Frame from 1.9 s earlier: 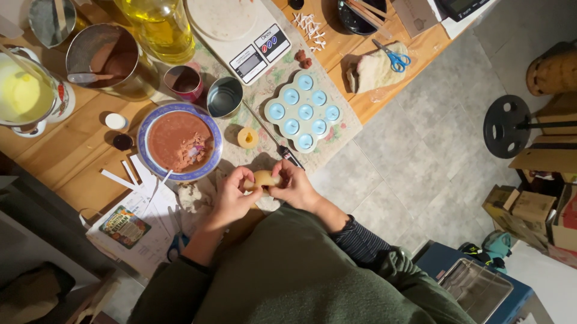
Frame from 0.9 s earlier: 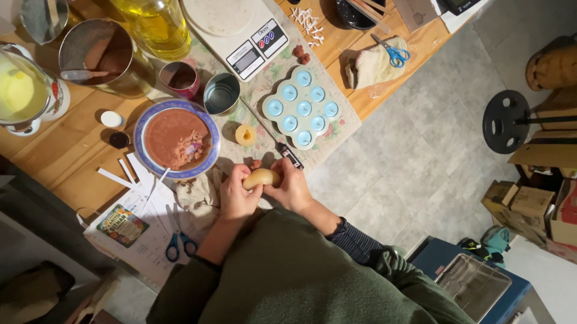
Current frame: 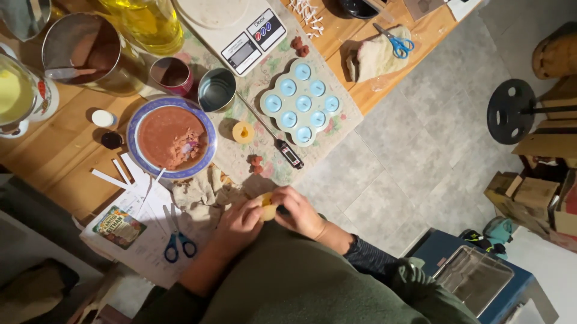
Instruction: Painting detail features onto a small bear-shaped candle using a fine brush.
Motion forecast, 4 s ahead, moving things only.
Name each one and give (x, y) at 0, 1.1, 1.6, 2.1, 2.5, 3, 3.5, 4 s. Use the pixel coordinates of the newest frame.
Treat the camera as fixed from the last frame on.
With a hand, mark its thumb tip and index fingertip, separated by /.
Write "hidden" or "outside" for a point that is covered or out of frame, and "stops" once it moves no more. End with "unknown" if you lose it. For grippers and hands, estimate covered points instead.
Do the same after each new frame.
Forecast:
yellow silicone mold: (267, 206) (233, 154) (236, 153) (236, 153) (236, 153) (236, 153) (236, 153) hidden
small brown bear candle: (256, 164) (269, 164) (238, 181) (211, 196) (193, 197) (320, 163) (464, 136) (498, 50)
small brown bear candle: (300, 47) (300, 47) (300, 47) (325, 85) (346, 118) (375, 162) (493, 135) (521, 44)
left hand: (260, 216)/(259, 209) (234, 165)/(230, 166) (253, 169)/(270, 156) (197, 183)/(214, 177) (192, 180)/(205, 172) (332, 168)/(334, 148) (475, 140)/(478, 123) (510, 50)/(506, 33)
right hand: (273, 211)/(276, 199) (273, 172)/(279, 166) (263, 181)/(262, 175) (298, 51)/(308, 46) (298, 56)/(309, 46) (365, 170)/(370, 162) (496, 118)/(483, 121) outside/(500, 4)

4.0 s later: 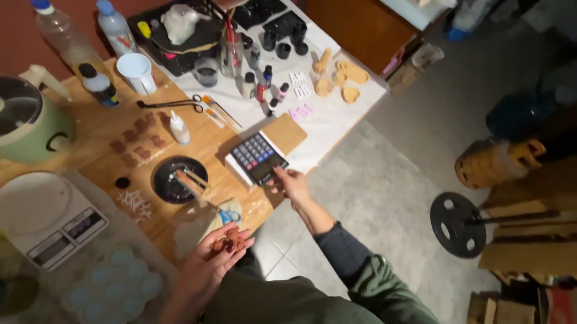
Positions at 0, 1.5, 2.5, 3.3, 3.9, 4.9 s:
small brown bear candle: (221, 245) (240, 166) hidden (237, 153) stops
small brown bear candle: (235, 238) (247, 154) (239, 153) (245, 147) stops
black calculator: (259, 158) (307, 124) stops
white box with cardboard flap: (245, 166) (245, 166) (245, 166) (245, 152) (243, 134) (243, 134)
left hand: (228, 245)/(234, 224) (252, 167)/(236, 144) (219, 148)/(232, 135) (244, 170)/(225, 147) (213, 165)/(217, 160) (221, 185)/(231, 190)
right hand: (277, 164)/(274, 175) (256, 153)/(241, 135) (247, 151)/(231, 136) (261, 149)/(247, 130) (306, 48)/(301, 47) (288, 78)/(284, 77)

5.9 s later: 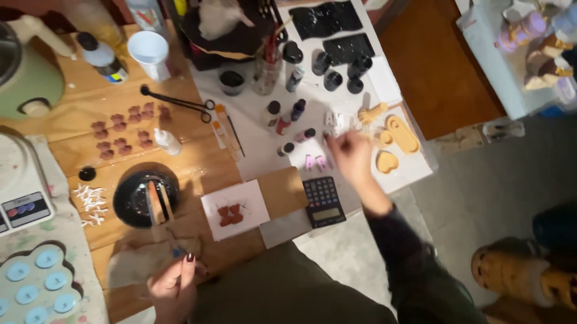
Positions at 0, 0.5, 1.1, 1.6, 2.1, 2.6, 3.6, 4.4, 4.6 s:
small black paint bottle: (295, 78) (295, 76) (250, 146) (253, 148) (240, 151) (237, 152) (210, 154) (213, 163) (213, 163)
small clear bottle cap: (298, 71) (286, 92) (261, 132) (255, 135) (249, 138) (242, 136) (242, 156) (269, 247) (250, 252)
left hand: (189, 257)/(197, 263) (182, 238)/(188, 242) (257, 153)/(246, 136) (260, 152)/(249, 140) (256, 165)/(253, 157) (253, 165)/(252, 152) (213, 158)/(212, 146) (157, 249)/(153, 245) (154, 272)/(151, 266)
right hand: (330, 138)/(337, 148) (288, 79)/(303, 67) (253, 142)/(266, 139) (243, 128)/(265, 135) (235, 154)/(201, 115) (247, 148)/(232, 134) (244, 165)/(239, 150) (269, 254)/(272, 239) (248, 260)/(250, 246)

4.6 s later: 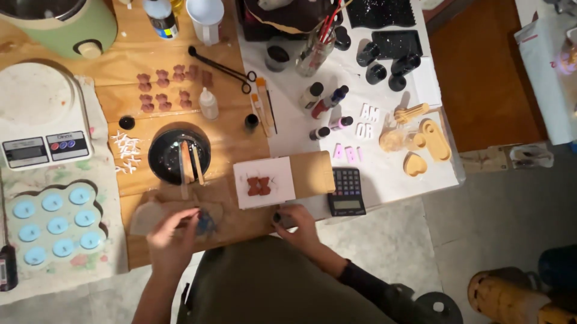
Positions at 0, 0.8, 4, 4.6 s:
white box with cardboard flap: (264, 183) (273, 172) (251, 177) (251, 177)
small clear bottle cap: (279, 218) (265, 218) stops
left hand: (194, 215)/(192, 209) (260, 201)/(249, 149) (259, 269)/(257, 263) (268, 270)/(265, 266)
right hand: (275, 225)/(280, 212) (301, 235)/(312, 224) (339, 41)/(342, 39) (347, 36)/(349, 34)

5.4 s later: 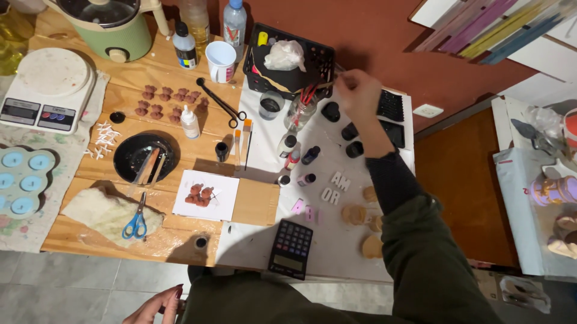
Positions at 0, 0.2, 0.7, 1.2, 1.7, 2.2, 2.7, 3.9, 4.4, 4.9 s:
fine paintbrush: (323, 88) (342, 83) (327, 91) (65, 221) (40, 186) (29, 177) (27, 168) (50, 234) (88, 204) (167, 205)
stained cream cloth: (110, 214) (110, 214) (110, 214) (114, 228) (110, 225) (115, 228) (109, 227) (80, 229) (75, 221) (75, 221)
left hand: (176, 291)/(176, 286) (170, 293)/(173, 288) (78, 292)/(82, 287) (56, 234)/(39, 228) (66, 225)/(57, 212) (77, 221)/(74, 215) (69, 225)/(64, 215) (38, 234)/(48, 228) outside (49, 257)/(43, 254)
right hand: (339, 78)/(342, 76) (372, 73)/(372, 77) (356, 80)/(355, 84) (54, 191)/(57, 187) (35, 178)/(35, 177) (21, 162)/(26, 159) (29, 170)/(38, 168) (37, 239)/(23, 234) (95, 195)/(88, 200) (169, 211)/(165, 205)

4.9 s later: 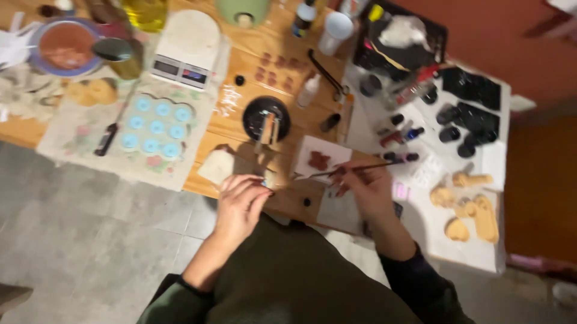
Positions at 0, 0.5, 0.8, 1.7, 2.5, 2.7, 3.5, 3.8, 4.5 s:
fine paintbrush: (347, 169) (358, 194) (251, 163) (222, 130) (494, 179) (491, 207) (430, 190) (412, 187) (447, 211)
stained cream cloth: (225, 167) (225, 167) (235, 176) (239, 175) (253, 178) (255, 181) (233, 180) stops
left hand: (269, 194)/(265, 191) (212, 179)/(202, 169) (212, 175)/(209, 173) (221, 178)/(212, 161) (228, 172)/(222, 174) (226, 175)/(224, 171) (171, 291)/(251, 197) outside/(292, 236) (272, 192)/(274, 198)
right hand: (349, 174)/(344, 169) (360, 199)/(353, 192) (252, 169)/(250, 166) (218, 143)/(219, 144) (482, 181)/(477, 177) (484, 208)/(475, 205) (432, 193)/(424, 190) (419, 185)/(411, 184) (439, 213)/(433, 210)

